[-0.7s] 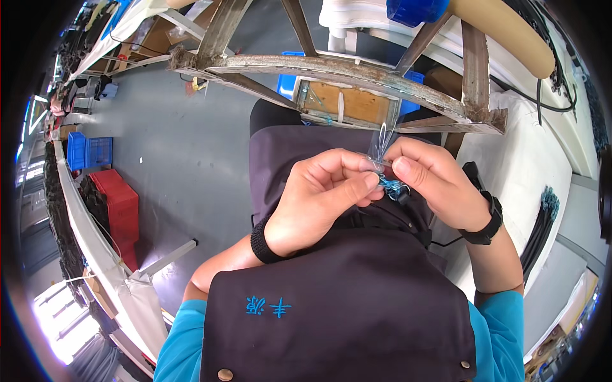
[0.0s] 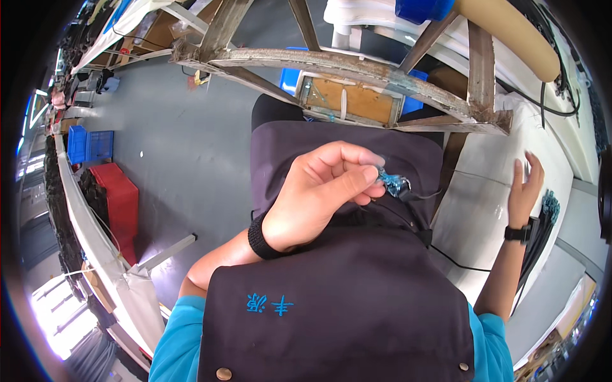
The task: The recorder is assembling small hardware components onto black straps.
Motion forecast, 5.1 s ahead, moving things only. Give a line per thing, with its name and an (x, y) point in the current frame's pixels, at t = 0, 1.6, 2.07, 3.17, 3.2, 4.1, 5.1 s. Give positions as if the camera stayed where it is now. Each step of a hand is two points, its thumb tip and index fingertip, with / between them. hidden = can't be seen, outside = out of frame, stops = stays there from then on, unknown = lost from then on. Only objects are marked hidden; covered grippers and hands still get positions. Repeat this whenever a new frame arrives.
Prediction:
black strap with blue-wrapped clasp: (396, 185) (481, 241) (547, 330) hidden hidden hidden hidden
left hand: (366, 171)/(376, 161) (440, 208)/(453, 189) (367, 154)/(373, 146) (371, 166)/(376, 160) (369, 165)/(375, 160) (344, 148)/(348, 142) (459, 220)/(476, 180)
right hand: (517, 165)/(526, 157) (503, 254)/(483, 243) unknown

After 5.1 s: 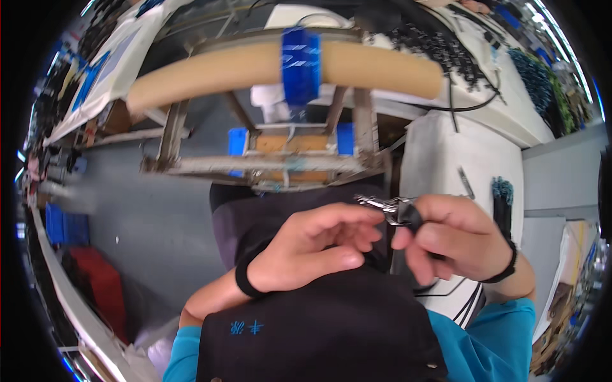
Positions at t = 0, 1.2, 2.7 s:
black strap with silver clasp: (405, 214) (324, 232) (318, 214)
left hand: (355, 248)/(373, 215) (311, 234)/(318, 225) (309, 235)/(306, 224)
right hand: (433, 229)/(407, 243) (324, 239)/(321, 221) (320, 225)/(320, 203)

